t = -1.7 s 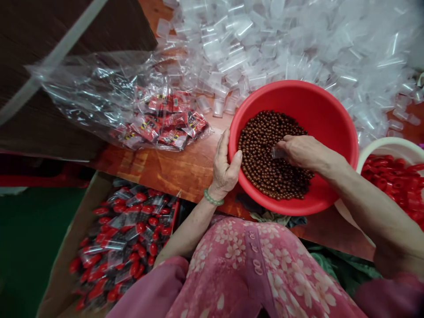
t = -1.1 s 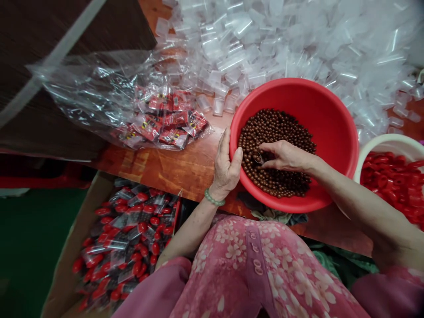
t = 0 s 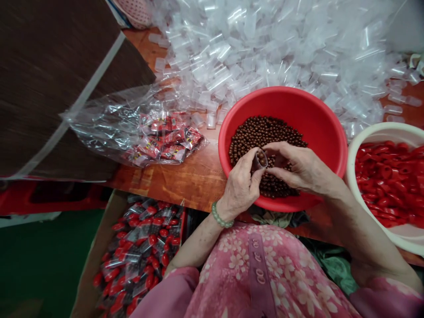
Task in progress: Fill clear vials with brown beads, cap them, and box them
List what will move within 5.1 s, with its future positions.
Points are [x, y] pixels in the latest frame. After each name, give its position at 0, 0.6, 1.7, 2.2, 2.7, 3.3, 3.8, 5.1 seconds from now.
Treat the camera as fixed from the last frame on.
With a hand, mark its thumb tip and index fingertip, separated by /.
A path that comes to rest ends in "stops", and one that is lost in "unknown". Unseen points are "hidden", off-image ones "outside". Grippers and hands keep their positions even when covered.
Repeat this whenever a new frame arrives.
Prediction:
clear plastic vial: [260, 160] [262, 163] [247, 157] [247, 158] [247, 158] [254, 167] [253, 164] [254, 171]
red plastic cap: hidden hidden hidden hidden hidden [264, 152] [258, 159] [262, 163]
left hand: [261, 171]/[261, 148] [261, 173]/[265, 152] [250, 169]/[259, 145] [246, 173]/[257, 146] [250, 168]/[259, 148] [262, 168]/[265, 159] [262, 169]/[266, 165] [259, 167]/[264, 157]
right hand: [267, 168]/[259, 157] [264, 176]/[276, 173] unknown

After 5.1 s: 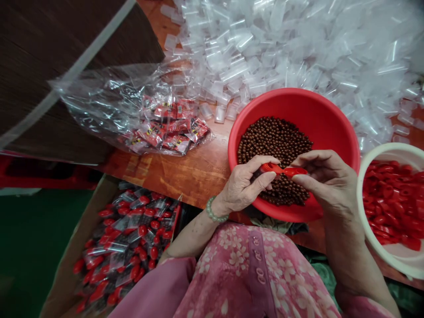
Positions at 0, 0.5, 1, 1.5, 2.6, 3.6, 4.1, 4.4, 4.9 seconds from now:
clear plastic vial: [268, 178] [265, 171] [263, 169] [265, 172] [269, 173] [272, 177] [273, 176] [271, 175] [270, 172]
red plastic cap: [278, 170] [272, 163] [266, 160] [267, 163] [270, 166] [272, 162] [275, 164] [275, 164] [273, 160]
left hand: [276, 175]/[279, 163] [272, 176]/[271, 142] [270, 170]/[265, 138] [271, 173]/[268, 140] [274, 174]/[259, 141] [285, 179]/[277, 162] [281, 178]/[276, 152] [280, 178]/[277, 159] [277, 174]/[274, 157]
right hand: [290, 177]/[299, 159] [259, 195]/[265, 151] [257, 180]/[263, 146] [257, 181]/[262, 154] [270, 184]/[268, 160] [263, 187]/[272, 157] [268, 182]/[273, 165] [269, 180]/[274, 168] [266, 178]/[271, 159]

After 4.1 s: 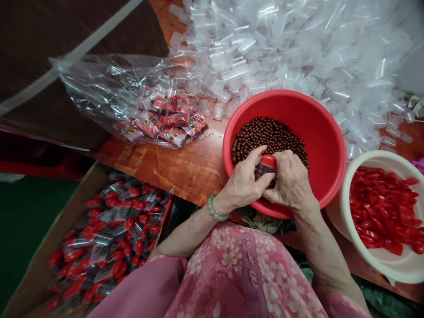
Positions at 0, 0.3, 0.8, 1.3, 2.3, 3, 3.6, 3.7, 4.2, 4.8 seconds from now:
left hand: [272, 174]/[269, 150] [271, 174]/[269, 156] [269, 169]/[267, 153] [269, 170]/[269, 161] [274, 172]/[272, 157] [98, 215]/[87, 201] [221, 114]/[219, 110] [222, 115]/[220, 111] [225, 122]/[224, 109] [229, 151]/[236, 138]
right hand: [260, 178]/[266, 161] [260, 176]/[266, 164] [259, 175]/[264, 156] [262, 175]/[267, 168] [259, 177]/[267, 160] [249, 177]/[253, 175] [249, 178]/[256, 181] [251, 178]/[257, 181] [255, 191]/[260, 189] [254, 190]/[259, 188]

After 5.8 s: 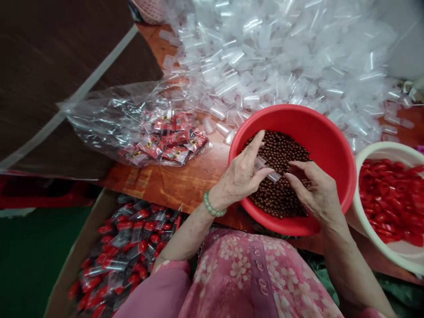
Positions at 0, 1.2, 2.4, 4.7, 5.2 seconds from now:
clear plastic vial: [259, 163] [278, 186] [269, 164] [276, 167] [274, 171]
clear plastic vial: [274, 176] hidden hidden [286, 177] [286, 177]
red plastic cap: hidden hidden hidden [384, 182] [288, 158]
left hand: [274, 172]/[270, 130] [279, 185]/[276, 185] [250, 156]/[256, 142] [286, 176]/[277, 165] [285, 178]/[283, 169]
right hand: [286, 176]/[285, 166] [282, 192]/[274, 180] [270, 177]/[257, 159] [372, 169]/[372, 168] [302, 144]/[304, 148]

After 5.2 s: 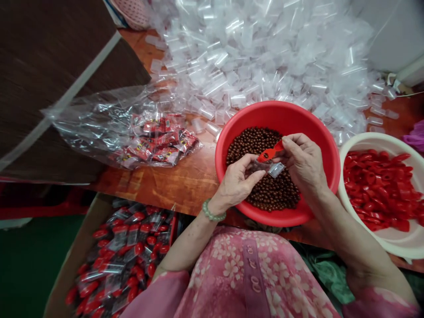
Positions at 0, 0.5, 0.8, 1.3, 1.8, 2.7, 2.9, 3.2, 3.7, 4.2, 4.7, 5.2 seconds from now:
red plastic cap: [270, 153] [266, 162] [263, 163] [262, 157] [262, 159] [264, 158] [264, 159] [265, 161] [266, 163] [262, 158] [266, 160] [262, 156]
left hand: [268, 172]/[267, 164] [265, 170]/[269, 160] [266, 171]/[270, 162] [265, 169]/[267, 167] [264, 168]/[265, 169] [267, 169]/[265, 164] [265, 169]/[265, 166] [266, 169]/[266, 168] [266, 170]/[264, 171] [263, 167]/[262, 169] [269, 169]/[266, 173] [265, 164]/[263, 167]
right hand: [280, 138]/[285, 142] [273, 155]/[276, 152] [267, 165]/[259, 160] [265, 161]/[262, 155] [264, 163]/[263, 161] [266, 162]/[265, 156] [266, 163]/[264, 159] [268, 163]/[262, 156] [268, 166]/[262, 159] [255, 183]/[256, 151] [254, 180]/[259, 152] [251, 180]/[256, 147]

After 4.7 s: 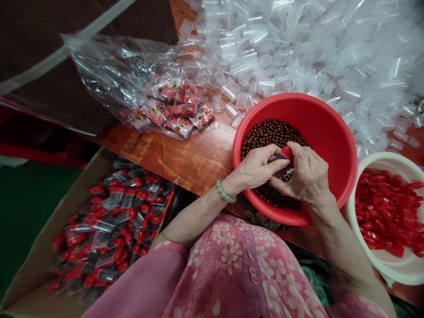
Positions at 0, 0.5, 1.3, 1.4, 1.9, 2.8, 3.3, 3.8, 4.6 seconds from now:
clear plastic vial: [281, 159] [279, 156] [280, 177] [280, 176] [264, 159] hidden hidden hidden hidden
clear plastic vial: [289, 172] [289, 172] [289, 172] [289, 172] [289, 172] [287, 152] [273, 166] [280, 181] [280, 164]
red plastic cap: [287, 152] [284, 147] [287, 163] [286, 162] [268, 150] hidden hidden hidden hidden
left hand: [289, 162]/[283, 165] [285, 156]/[281, 159] [302, 213]/[302, 152] [303, 207]/[302, 153] [274, 156]/[276, 131] [185, 168]/[180, 150] [255, 161]/[263, 155] [271, 188]/[276, 177] [284, 169]/[281, 157]
right hand: [268, 171]/[283, 142] [265, 169]/[282, 136] [278, 195]/[281, 152] [280, 192]/[281, 152] [272, 182]/[286, 130] [277, 157]/[285, 146] [265, 169]/[273, 169] [268, 177]/[274, 181] [295, 167]/[285, 153]

